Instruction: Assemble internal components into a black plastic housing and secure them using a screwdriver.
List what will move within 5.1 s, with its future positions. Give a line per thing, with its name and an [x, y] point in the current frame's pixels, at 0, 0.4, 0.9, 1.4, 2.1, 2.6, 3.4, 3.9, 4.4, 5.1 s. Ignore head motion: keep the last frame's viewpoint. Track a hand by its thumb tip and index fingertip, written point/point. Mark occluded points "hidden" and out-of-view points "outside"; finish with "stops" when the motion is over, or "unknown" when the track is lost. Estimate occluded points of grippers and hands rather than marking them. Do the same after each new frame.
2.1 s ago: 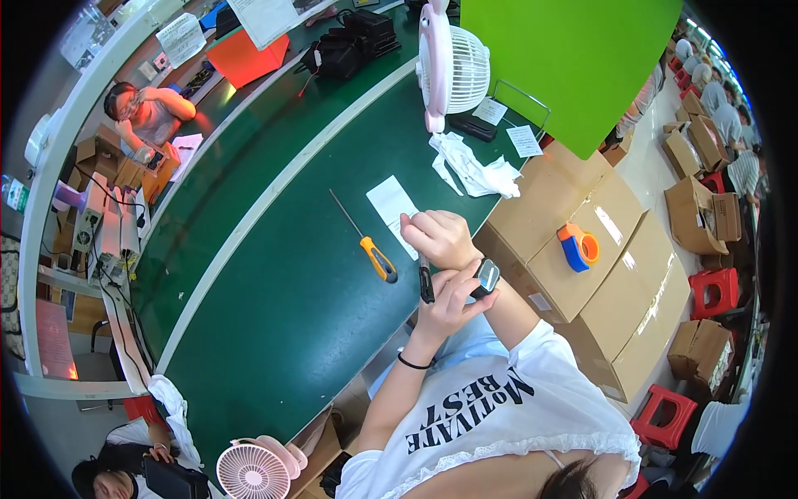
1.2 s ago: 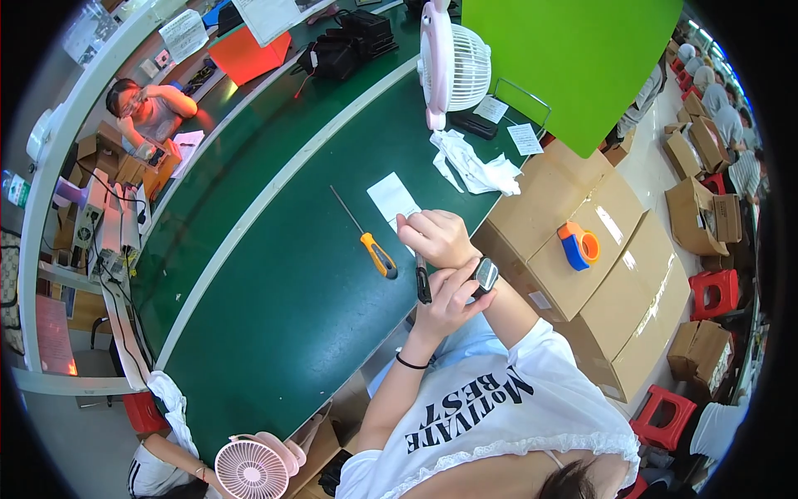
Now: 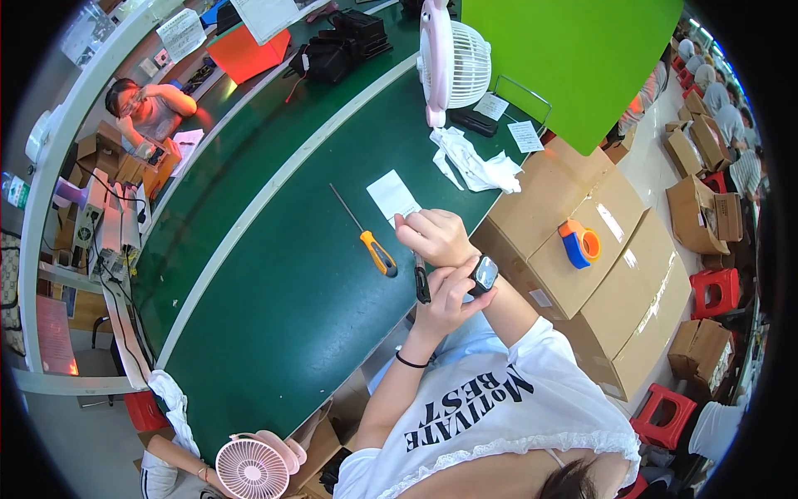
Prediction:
black pen: [422, 280] [423, 280] [472, 207] [470, 196] [466, 194] [467, 195] [458, 208] [449, 209] stops
left hand: [491, 285]/[469, 283] [492, 285]/[469, 286] [465, 277]/[457, 267] [441, 274]/[434, 243] [436, 268]/[432, 238] [434, 269]/[431, 239] stops

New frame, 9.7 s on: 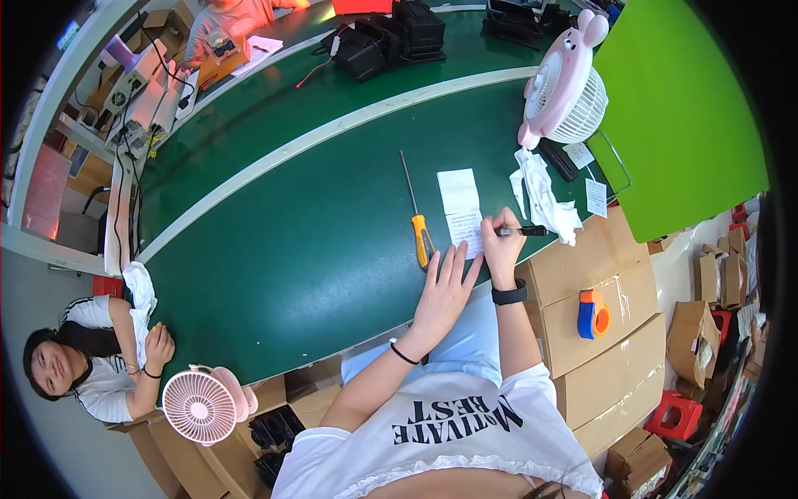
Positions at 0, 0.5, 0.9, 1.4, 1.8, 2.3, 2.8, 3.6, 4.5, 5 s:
right hand: [485, 216]/[495, 229] [483, 216]/[493, 228] [484, 217]/[493, 229] [485, 218]/[495, 229] [486, 218]/[495, 228] [488, 218]/[496, 231] [489, 218]/[498, 230] [492, 216]/[500, 228] [469, 222]/[483, 232] [474, 216]/[487, 229]

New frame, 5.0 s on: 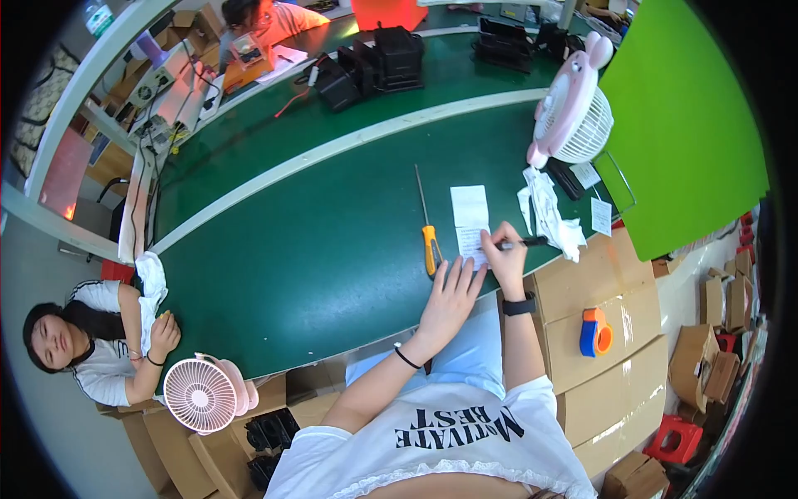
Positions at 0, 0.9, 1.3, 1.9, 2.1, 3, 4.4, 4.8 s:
black pen: [519, 242] [487, 248] [511, 211] [518, 206] stops
orange-handled screwdriver: [428, 228] [428, 228] [428, 228] [428, 228] [429, 221] [443, 212] stops
black plastic housing with hinged lid: [345, 77] [345, 77] [345, 77] [345, 77] [345, 77] [317, 106] [371, 255] [369, 258]
coiled black cable: hidden hidden hidden hidden hidden [291, 114] [317, 247] [230, 243]
white paper slip with handwriting: [471, 226] [481, 217] [497, 206] stops
left hand: [466, 292]/[482, 264] [438, 291]/[431, 259] [422, 293]/[416, 265] [381, 242]/[378, 217] [349, 146]/[344, 123] [294, 139]/[282, 119] [294, 255]/[269, 227] [327, 331]/[339, 313]
right hand: [484, 231]/[496, 244] [483, 233]/[477, 227] [518, 206]/[506, 192] [419, 266]/[414, 247] [429, 261]/[423, 248] [452, 243]/[445, 223] [427, 287]/[428, 253] [430, 281]/[425, 250]

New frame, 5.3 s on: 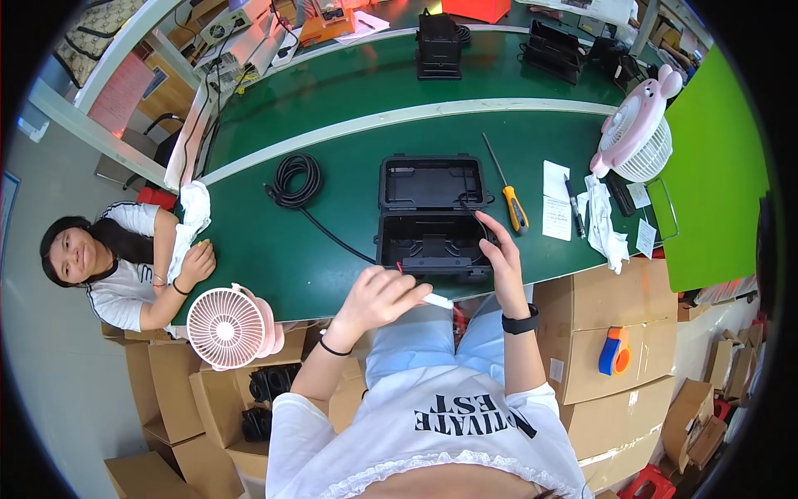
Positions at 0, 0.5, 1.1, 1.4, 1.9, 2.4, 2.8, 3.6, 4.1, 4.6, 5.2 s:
left hand: [416, 298]/[427, 283] [404, 255]/[422, 226] [433, 272]/[428, 267] [399, 286]/[397, 281] [430, 291]/[429, 260] [450, 289]/[438, 249] [477, 291]/[485, 250] [474, 287]/[480, 270] [405, 253]/[382, 244] [410, 251]/[394, 241] [405, 244]/[391, 235]
right hand: [483, 244]/[478, 213] [484, 246]/[478, 217] [470, 182]/[477, 157] [481, 187]/[492, 154] [483, 197]/[494, 171] [488, 206]/[497, 188] [494, 196]/[490, 172] [489, 233]/[487, 214] [460, 257]/[478, 228] [462, 250]/[487, 230] [462, 246]/[473, 222]

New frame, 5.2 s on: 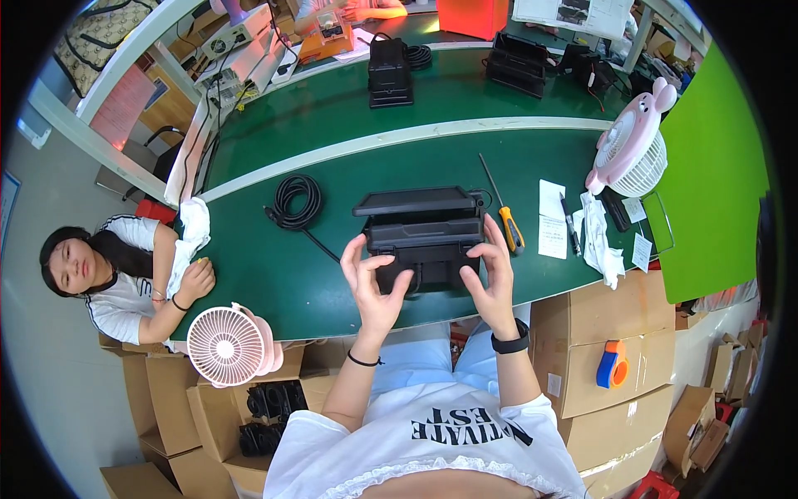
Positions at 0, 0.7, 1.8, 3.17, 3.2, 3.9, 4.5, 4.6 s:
orange-handled screwdriver: [504, 210] [504, 210] [490, 275] [448, 288] [449, 288] [463, 308] [543, 259] [543, 259]
black plastic housing with hinged lid: [423, 237] [422, 236] [414, 200] [412, 200] [412, 199] [409, 203] [446, 264] [444, 258]
left hand: [402, 267]/[388, 259] [388, 243]/[361, 213] [425, 197]/[415, 171] [382, 180]/[391, 176] [382, 180]/[391, 176] [376, 197]/[373, 175] [433, 307]/[389, 286] [432, 305]/[372, 243]
right hand: [459, 269]/[469, 246] [439, 281]/[459, 237] [495, 296]/[504, 276] [454, 313]/[462, 289] [453, 313]/[461, 289] [472, 329]/[474, 305] [506, 271]/[519, 260] [507, 263]/[521, 261]

